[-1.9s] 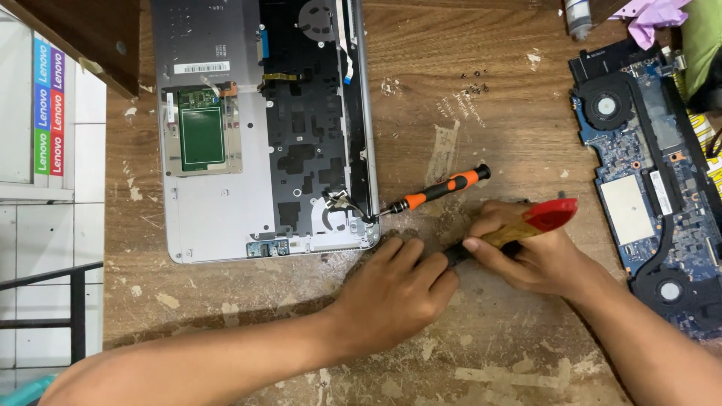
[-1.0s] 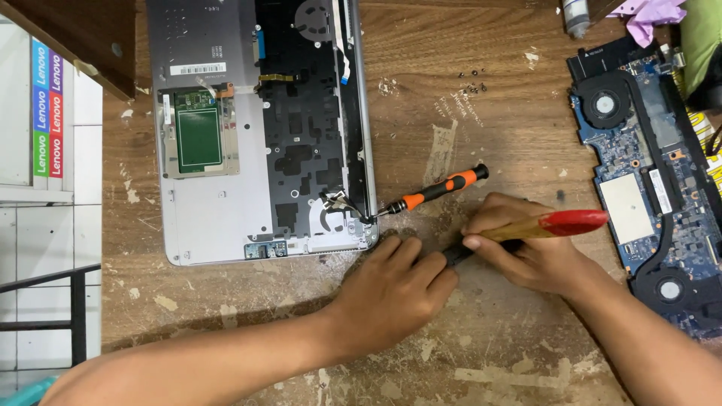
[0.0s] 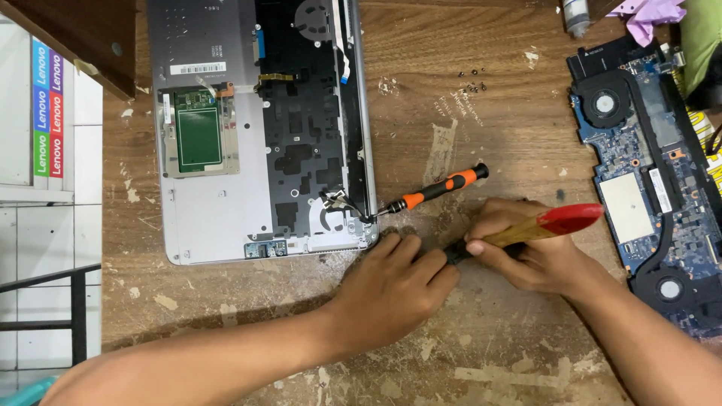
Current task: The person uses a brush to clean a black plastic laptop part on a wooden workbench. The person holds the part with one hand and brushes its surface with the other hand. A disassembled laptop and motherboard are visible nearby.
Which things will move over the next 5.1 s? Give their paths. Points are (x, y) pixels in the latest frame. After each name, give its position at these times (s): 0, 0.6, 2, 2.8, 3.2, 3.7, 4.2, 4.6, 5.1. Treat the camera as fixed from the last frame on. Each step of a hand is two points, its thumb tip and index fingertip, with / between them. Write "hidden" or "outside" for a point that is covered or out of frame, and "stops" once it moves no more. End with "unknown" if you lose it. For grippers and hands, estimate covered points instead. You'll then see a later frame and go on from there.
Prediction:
wooden brush with red-tipped handle: (528, 230) (569, 215) (550, 253) (595, 228) (539, 248) (567, 202) (602, 194) (570, 190) (581, 202)
left hand: (435, 268)/(443, 270) (431, 277)/(440, 285) (440, 272)/(434, 287) stops
right hand: (469, 246)/(473, 246) (491, 220)/(500, 228) (462, 242)/(463, 227) (504, 222)/(508, 207) (461, 234)/(466, 224) (483, 216)/(490, 205) (518, 193)/(524, 198) (493, 199)/(497, 200) (493, 208)/(497, 198)

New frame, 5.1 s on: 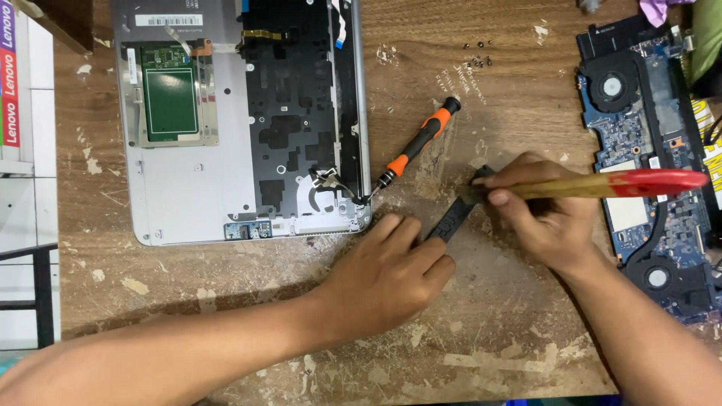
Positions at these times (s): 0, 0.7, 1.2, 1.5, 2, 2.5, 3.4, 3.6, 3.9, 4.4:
wooden brush with red-tipped handle: (584, 187) (594, 195) (562, 182) (551, 193) (586, 219) (557, 197) (588, 163) (561, 167) (583, 177) (586, 249)
right hand: (492, 191)/(496, 181) (501, 189)/(506, 182) (485, 191)/(489, 190) (478, 197)/(479, 193) (494, 202)/(498, 197) (477, 196)/(479, 188) (505, 175)/(506, 177) (491, 184)/(493, 189) (500, 183)/(499, 183) (494, 219)/(500, 207)

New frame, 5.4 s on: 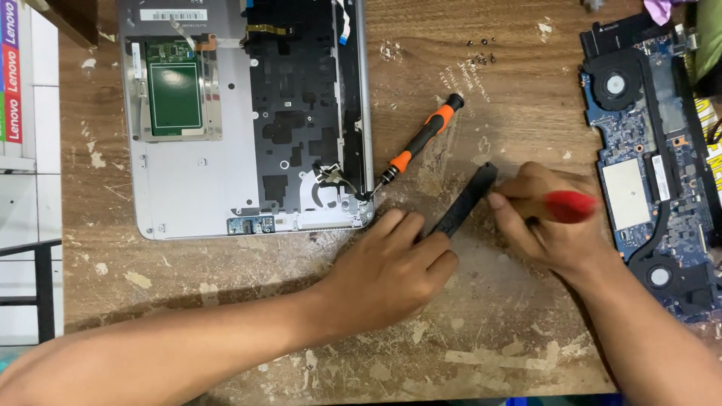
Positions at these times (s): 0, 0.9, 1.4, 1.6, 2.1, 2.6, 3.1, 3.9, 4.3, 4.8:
wooden brush with red-tipped handle: (541, 206) hidden hidden hidden (579, 53) (527, 188) (567, 202) (553, 212) (550, 201) (531, 176)
long black plastic laptop part: (441, 230) (445, 224) (447, 230) (449, 227) (453, 226) (448, 226) (439, 229) (441, 227) (441, 227) (423, 247)
left hand: (431, 247)/(429, 266) (437, 259)/(430, 265) (440, 266)/(432, 271) (441, 265)/(433, 269) (434, 251)/(437, 266) (433, 254)/(434, 264) (476, 299)/(474, 296) outside (474, 303)/(455, 308) (434, 244)/(432, 228)

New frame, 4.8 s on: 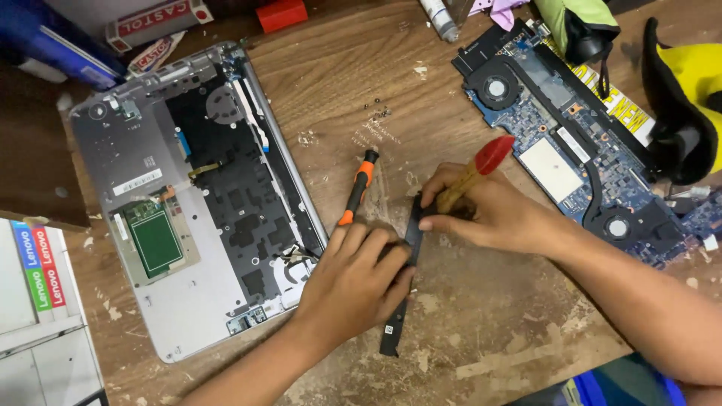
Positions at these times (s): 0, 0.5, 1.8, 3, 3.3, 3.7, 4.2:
wooden brush with red-tipped handle: (468, 180) (488, 208) (524, 170) (497, 194) (498, 188) (495, 194) (522, 166)
left hand: (412, 269)/(404, 256) (419, 268)/(413, 248) stops
right hand: (424, 226)/(426, 210) (428, 239)/(432, 216) (447, 201)/(452, 171) (434, 225)/(433, 198) (438, 225)/(437, 198) (435, 220)/(437, 195) (447, 199)/(452, 170)

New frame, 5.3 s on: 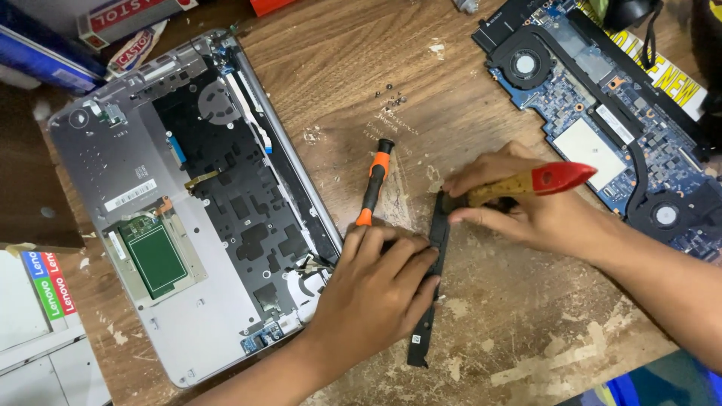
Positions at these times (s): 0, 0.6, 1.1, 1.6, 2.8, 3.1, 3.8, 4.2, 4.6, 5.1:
wooden brush with red-tipped handle: (518, 185) (520, 197) (522, 187) (530, 167) (496, 232) (494, 217) (483, 239) (486, 266) (488, 269) (486, 293)
left hand: (439, 282)/(435, 253) (438, 281)/(435, 252) (439, 282)/(435, 253) (439, 282)/(436, 253) (439, 280)/(435, 254) (437, 278)/(426, 262) (437, 280)/(435, 239) (424, 312)/(437, 228) (430, 371)/(437, 229) (424, 368)/(437, 231)
right hand: (457, 227)/(456, 192) (461, 234)/(455, 206) (462, 225)/(458, 194) (467, 195)/(457, 174) (453, 247)/(447, 232) (451, 237)/(448, 223) (448, 256)/(441, 241) (461, 270)/(441, 260) (445, 284)/(438, 273) (446, 302)/(435, 291)

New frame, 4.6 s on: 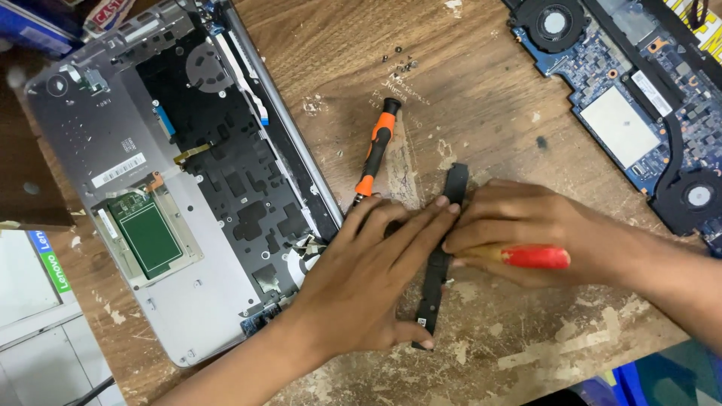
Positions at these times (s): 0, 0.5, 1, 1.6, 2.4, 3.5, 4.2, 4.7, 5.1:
wooden brush with red-tipped handle: (502, 255) (500, 280) (503, 279) (539, 207) (512, 201) (512, 192) (507, 204) stops
long black plastic laptop part: (439, 257) (439, 257) (438, 258) (418, 203) stops
orange and black screwdriver: (375, 156) (375, 156) (375, 156) (318, 152) stops
left hand: (436, 356)/(448, 211) (430, 353)/(448, 213) (434, 352)/(447, 217) (459, 289)/(406, 176) stops
right hand: (454, 270)/(448, 258) (456, 289)/(444, 277) (458, 287)/(446, 278) (465, 267)/(464, 228) (446, 249)/(443, 224) (446, 242)/(446, 218) (444, 252)/(442, 231) stops

